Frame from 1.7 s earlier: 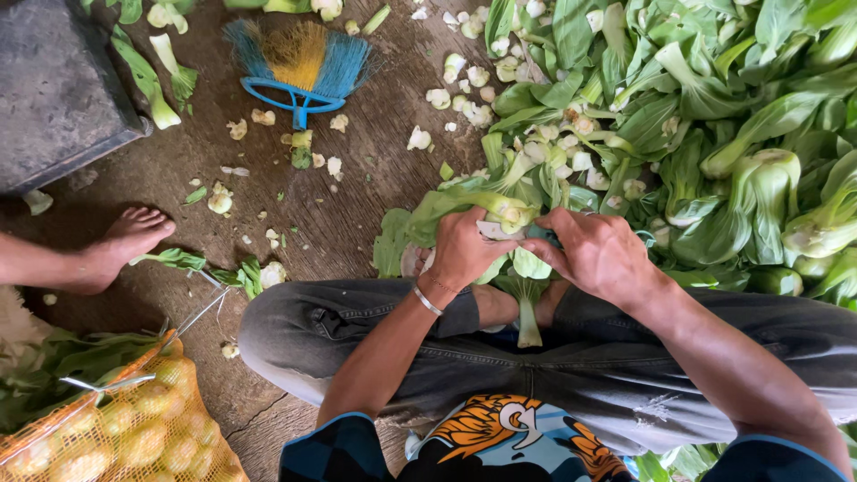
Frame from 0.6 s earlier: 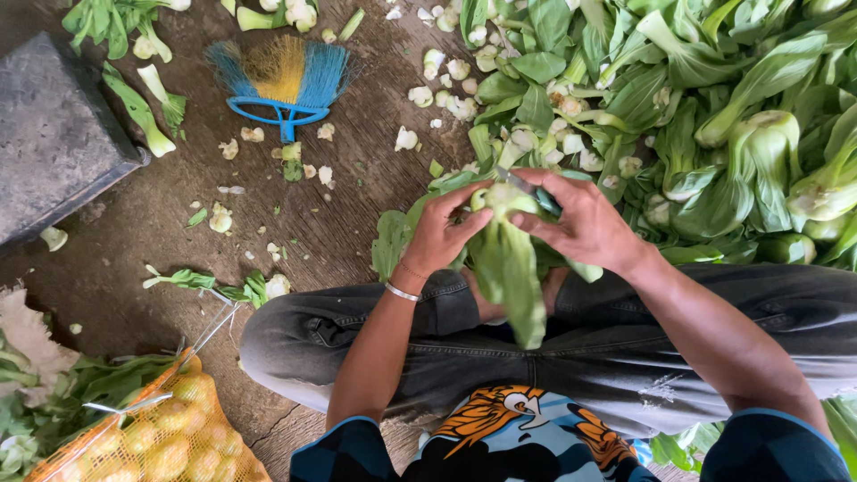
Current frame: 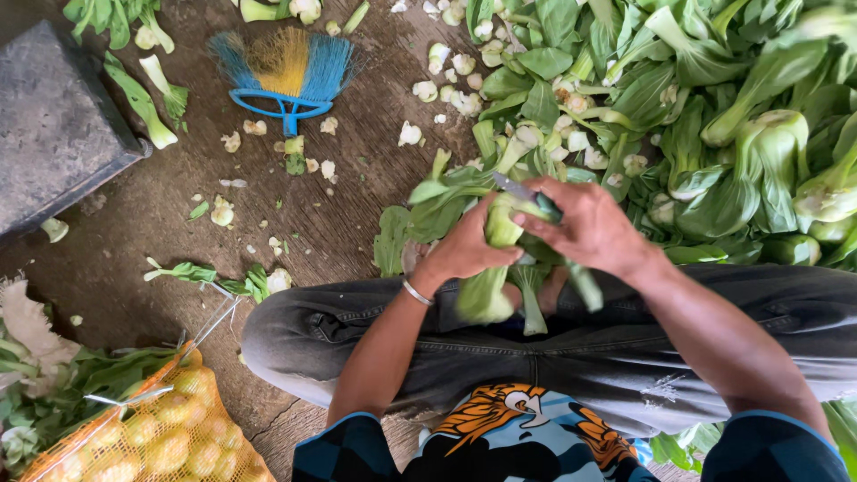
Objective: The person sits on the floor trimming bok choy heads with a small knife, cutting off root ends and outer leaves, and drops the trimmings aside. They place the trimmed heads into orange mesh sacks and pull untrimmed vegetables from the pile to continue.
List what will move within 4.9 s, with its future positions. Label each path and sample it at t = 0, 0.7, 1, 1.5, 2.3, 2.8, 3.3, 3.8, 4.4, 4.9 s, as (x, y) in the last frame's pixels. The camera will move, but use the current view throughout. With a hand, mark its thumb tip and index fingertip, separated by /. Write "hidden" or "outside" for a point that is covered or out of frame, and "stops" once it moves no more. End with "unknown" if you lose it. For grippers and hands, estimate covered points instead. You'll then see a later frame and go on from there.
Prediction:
small knife with teal handle: (526, 195) (527, 237) (524, 247) (562, 192) outside (677, 163) (660, 161) (643, 162) (666, 114) (518, 209)
slender bok choy head: (498, 244) (500, 238) (504, 241) (503, 249) (432, 40) hidden hidden hidden hidden hidden
pale green bok choy head: hidden hidden hidden hidden hidden hidden hidden hidden (640, 127) (477, 202)
left hand: (524, 259)/(517, 198) (515, 266)/(529, 217) (507, 272)/(516, 224) (509, 279)/(519, 228) (508, 303)/(495, 277) (503, 296)/(489, 267) (502, 292)/(491, 264) (509, 271)/(500, 243) (524, 248)/(512, 200) (511, 222)/(476, 173)
right hand: (519, 217)/(525, 193) (540, 242)/(546, 203) (540, 254)/(541, 207) (580, 200)/(581, 163) (567, 49)/(585, 42) (649, 177)/(695, 154) (653, 195)/(681, 160) (646, 192)/(665, 151) (648, 144)/(684, 98) (529, 232)/(546, 201)

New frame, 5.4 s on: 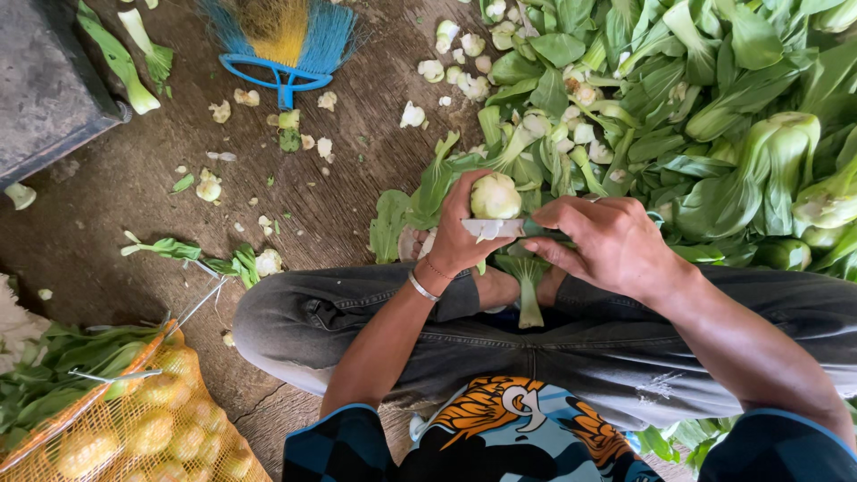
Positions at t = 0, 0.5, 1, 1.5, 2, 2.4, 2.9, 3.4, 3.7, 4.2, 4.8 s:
small knife with teal handle: (512, 229) (508, 245) (562, 207) (592, 177) (573, 194) (557, 198) (562, 197) (542, 216) (524, 219) (576, 155) (593, 74)
pale green bok choy head: (493, 199) (495, 218) (511, 211) (547, 221) (529, 219) (509, 202) (505, 204) (499, 205) (502, 211) (516, 252) (542, 239)
left hand: (519, 234)/(494, 175) (521, 248)/(499, 193) (515, 231)/(511, 182) (512, 212)/(514, 181) (538, 245)/(528, 186) (525, 228)/(495, 173) (517, 229)/(504, 180) (508, 223)/(505, 182) (514, 239)/(511, 199) (517, 280)/(524, 224) (531, 265)/(516, 220)
right hand: (529, 249)/(545, 223) (537, 250)/(550, 228) (538, 240)/(551, 187) (582, 183)/(555, 163) (554, 216)/(540, 182) (519, 224)/(528, 186) (557, 224)/(558, 201) (551, 229)/(573, 209) (529, 232)/(560, 211) (582, 181)/(628, 180) (567, 237)/(579, 203)

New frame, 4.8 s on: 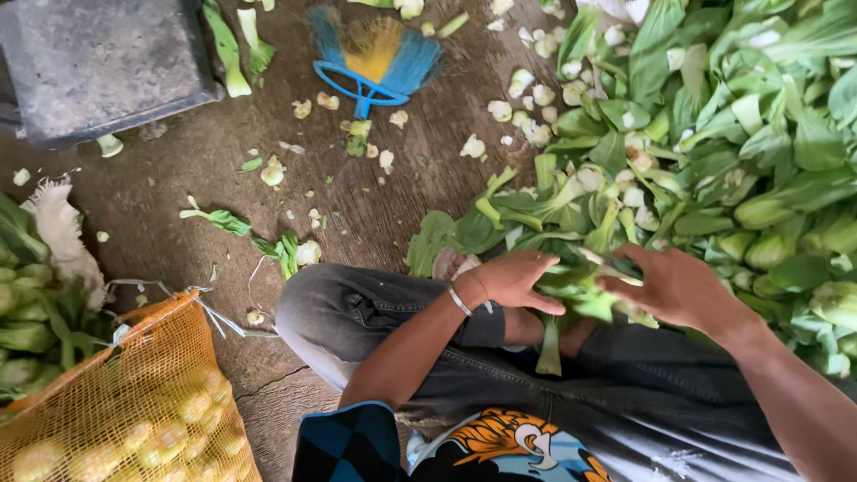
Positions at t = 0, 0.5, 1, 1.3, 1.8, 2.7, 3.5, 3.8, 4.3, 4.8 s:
small knife with teal handle: (665, 144) (707, 59) (719, 241) (684, 258) (682, 252) (575, 211) (574, 264) (552, 265) (570, 255) (587, 245)
pale green bok choy head: (576, 288) (518, 53) hidden hidden hidden hidden hidden hidden hidden hidden
large plump bok choy head: hidden hidden hidden hidden hidden (547, 229) (535, 230) (538, 237) (535, 274) (548, 248)
left hand: (560, 310)/(553, 264) (522, 296)/(515, 298) (514, 311)/(509, 307) (535, 316)/(517, 301) (534, 306)/(519, 287) (545, 255)/(533, 198) (560, 263)/(525, 205) (551, 270)/(530, 212) (549, 281)/(541, 244) (562, 278)/(536, 214)
right hand: (603, 291)/(619, 261) (654, 90)/(665, 67) (715, 247)/(724, 239) (683, 288)/(708, 268) (694, 272)/(707, 246) (544, 260)/(592, 199) (590, 276)/(613, 251) (567, 290)/(593, 264) (627, 243)/(651, 233) (563, 283)/(591, 224)

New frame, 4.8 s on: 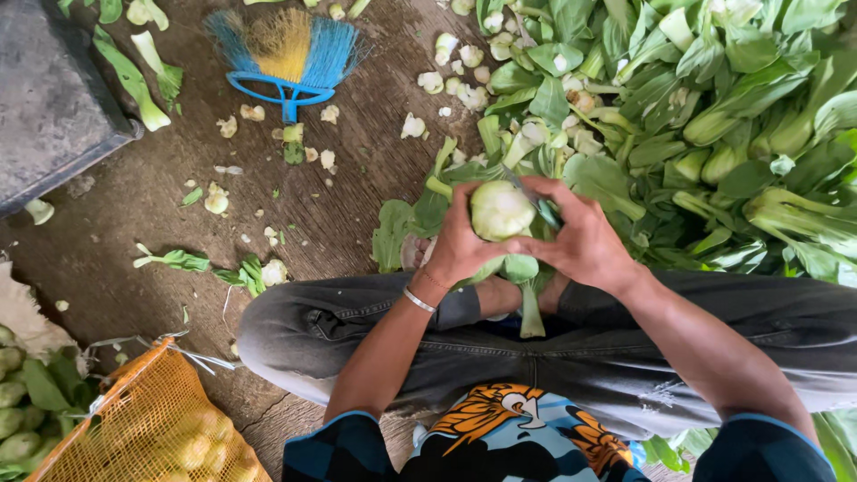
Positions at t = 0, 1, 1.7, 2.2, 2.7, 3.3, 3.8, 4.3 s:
small knife with teal handle: (536, 204) (593, 139) (499, 237) (535, 198) (508, 254) (566, 190) (514, 246) (562, 209)
large plump bok choy head: (501, 214) (479, 210) (491, 211) (501, 249) (498, 229) (506, 261) (501, 229) (499, 238)
left hand: (522, 241)/(483, 182) (482, 237)/(490, 172) (510, 254)/(493, 184) (513, 283)/(505, 212) (513, 263)/(499, 197) (518, 276)/(503, 203) (503, 246)/(490, 188) (496, 238)/(479, 209)
right hand: (521, 247)/(536, 181) (596, 171)/(620, 139) (513, 253)/(538, 230) (554, 217)/(581, 209) (526, 271)/(548, 245) (580, 204)/(599, 207) (529, 261)/(546, 243) (567, 225)/(588, 222)

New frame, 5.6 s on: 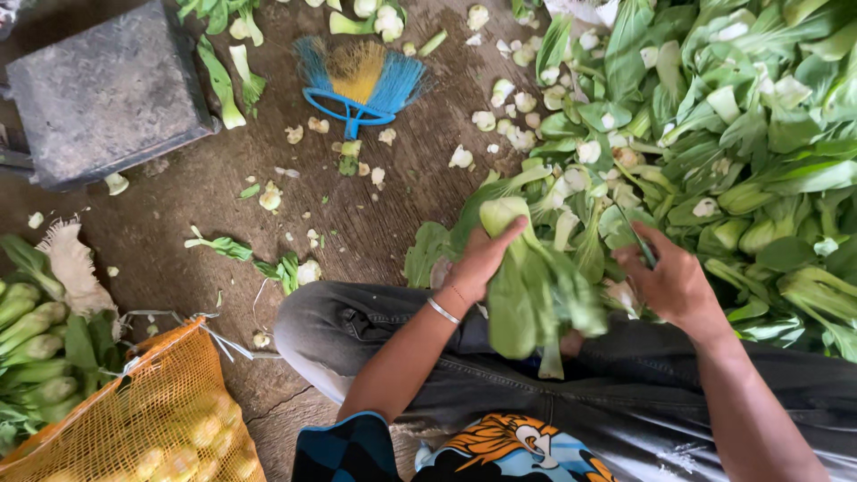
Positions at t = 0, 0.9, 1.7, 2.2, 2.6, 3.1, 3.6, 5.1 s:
small knife with teal handle: (637, 238) hidden (747, 230) (762, 249) (663, 221) (572, 271) (573, 256) (581, 277)
large plump bok choy head: (522, 268) outside outside outside hidden hidden hidden hidden
leafy bok choy head: hidden hidden hidden hidden (634, 254) (528, 228) (542, 250) (538, 273)
left hand: (529, 232)/(529, 218) (471, 207)/(463, 206) (506, 231)/(498, 224) (531, 242)/(522, 231) (579, 299)/(562, 220) (554, 269)/(517, 198) (557, 289)/(540, 219) (548, 306)/(546, 247)
right hand: (619, 257)/(633, 235) (615, 196)/(604, 198) (763, 260)/(770, 255) (747, 287)/(795, 242) (623, 269)/(665, 210) (573, 287)/(589, 258) (589, 268)/(591, 233) (595, 285)/(610, 276)

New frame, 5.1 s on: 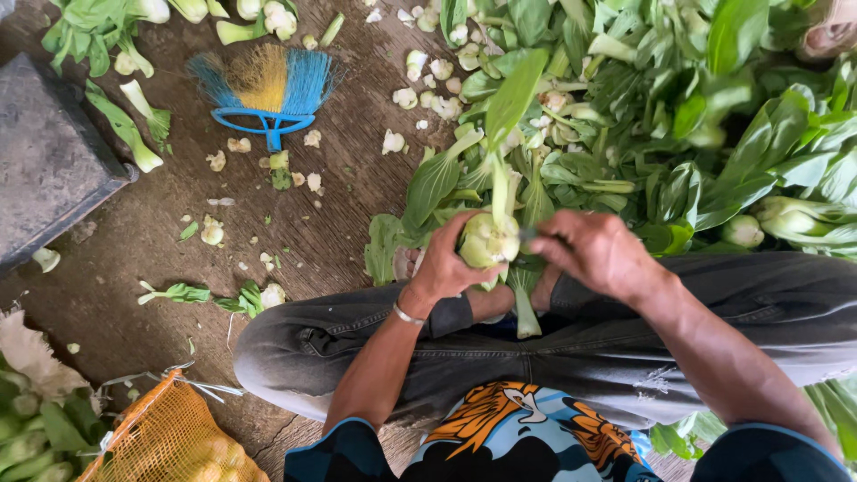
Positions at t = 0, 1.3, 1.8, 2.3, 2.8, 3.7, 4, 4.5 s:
small knife with teal handle: (529, 234) hidden (652, 169) (552, 271) (511, 262) (542, 244) (538, 234) (579, 176)
small dark-leaved bok choy head: hidden hidden hidden (452, 211) (501, 238) (505, 244) (507, 238) (568, 224)
left hand: (505, 270)/(489, 213) (470, 268)/(448, 242) (486, 261)/(472, 235) (470, 209)/(467, 181) (525, 262)/(502, 218) (527, 276)/(512, 222) (518, 257)/(508, 211) (525, 235)/(513, 224)

